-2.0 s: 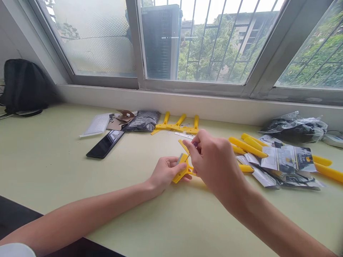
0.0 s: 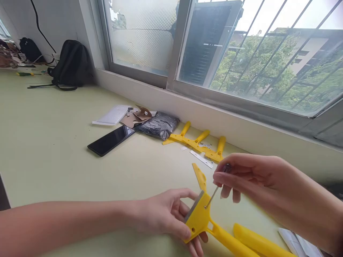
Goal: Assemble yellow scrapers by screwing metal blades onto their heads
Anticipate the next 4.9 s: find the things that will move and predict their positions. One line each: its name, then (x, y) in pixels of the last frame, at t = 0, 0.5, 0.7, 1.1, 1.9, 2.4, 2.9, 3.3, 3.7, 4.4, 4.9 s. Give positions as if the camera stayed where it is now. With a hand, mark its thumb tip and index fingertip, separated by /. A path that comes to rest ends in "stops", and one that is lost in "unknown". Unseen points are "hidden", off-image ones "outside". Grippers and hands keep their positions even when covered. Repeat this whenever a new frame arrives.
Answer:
yellow long-handled scraper: (217, 232) (224, 233) (225, 234) (226, 237) outside outside (234, 256) outside outside (228, 241) (220, 221)
small metal screwdriver: (218, 187) (230, 155) (229, 154) (228, 155) (217, 202) (208, 203) (207, 204) (208, 207) (236, 197) (232, 155) (223, 156)
left hand: (201, 241)/(210, 213) (208, 232)/(212, 208) (208, 235)/(212, 207) (206, 236)/(210, 211) (199, 253)/(189, 242) outside/(194, 234) outside/(198, 239) outside/(191, 248) (202, 252)/outside (203, 240)/(200, 238) (200, 216)/(199, 219)
right hand: (215, 177)/(218, 185) (230, 147)/(231, 152) (229, 146)/(230, 151) (227, 147)/(228, 152) (213, 184)/(215, 194) (204, 187)/(208, 196) (205, 191)/(207, 201) (204, 194)/(206, 204) (237, 181)/(232, 184) (233, 150)/(234, 153) (226, 153)/(226, 154)

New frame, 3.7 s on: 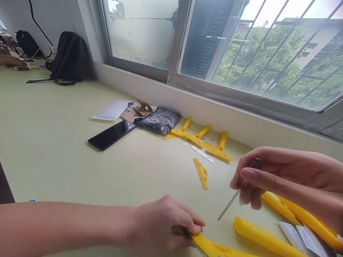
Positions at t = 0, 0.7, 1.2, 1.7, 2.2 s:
yellow long-handled scraper: (225, 252) (228, 236) (220, 216) stops
small metal screwdriver: (237, 192) (233, 149) (224, 151) stops
left hand: (201, 246)/outside (202, 235)/(200, 233) (200, 210)/(199, 214) (193, 215)/(199, 216) (193, 215)/(198, 217)
right hand: (239, 175)/(233, 179) (235, 144)/(236, 147) (227, 148)/(227, 149) (226, 149)/(227, 150) (225, 150)/(224, 151)

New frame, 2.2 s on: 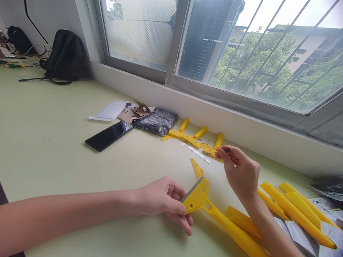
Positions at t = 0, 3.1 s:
yellow long-handled scraper: (215, 213) (204, 212)
small metal screwdriver: (219, 153) (201, 206)
left hand: (190, 213)/(195, 215) (190, 218)/(188, 218)
right hand: (220, 151)/(219, 152) (200, 205)/(197, 193)

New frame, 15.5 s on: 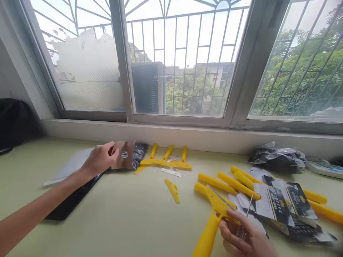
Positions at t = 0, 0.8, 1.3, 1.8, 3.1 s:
yellow long-handled scraper: (212, 227) (206, 215) (220, 215) (203, 217) (230, 210)
small metal screwdriver: (248, 211) (270, 239) (236, 238) outside hidden
folded cardboard packaging sleeve: (123, 155) (174, 223) (228, 236) (226, 216) (255, 226)
left hand: (121, 153)/(115, 158) (165, 199)/(163, 191) (220, 203)/(209, 192) (182, 236)/(186, 217) (145, 171)/(145, 161)
right hand: (228, 206)/(231, 225) (226, 219)/(225, 236) (223, 219)/(237, 255) (203, 239)/(201, 223) (182, 230)/(167, 216)

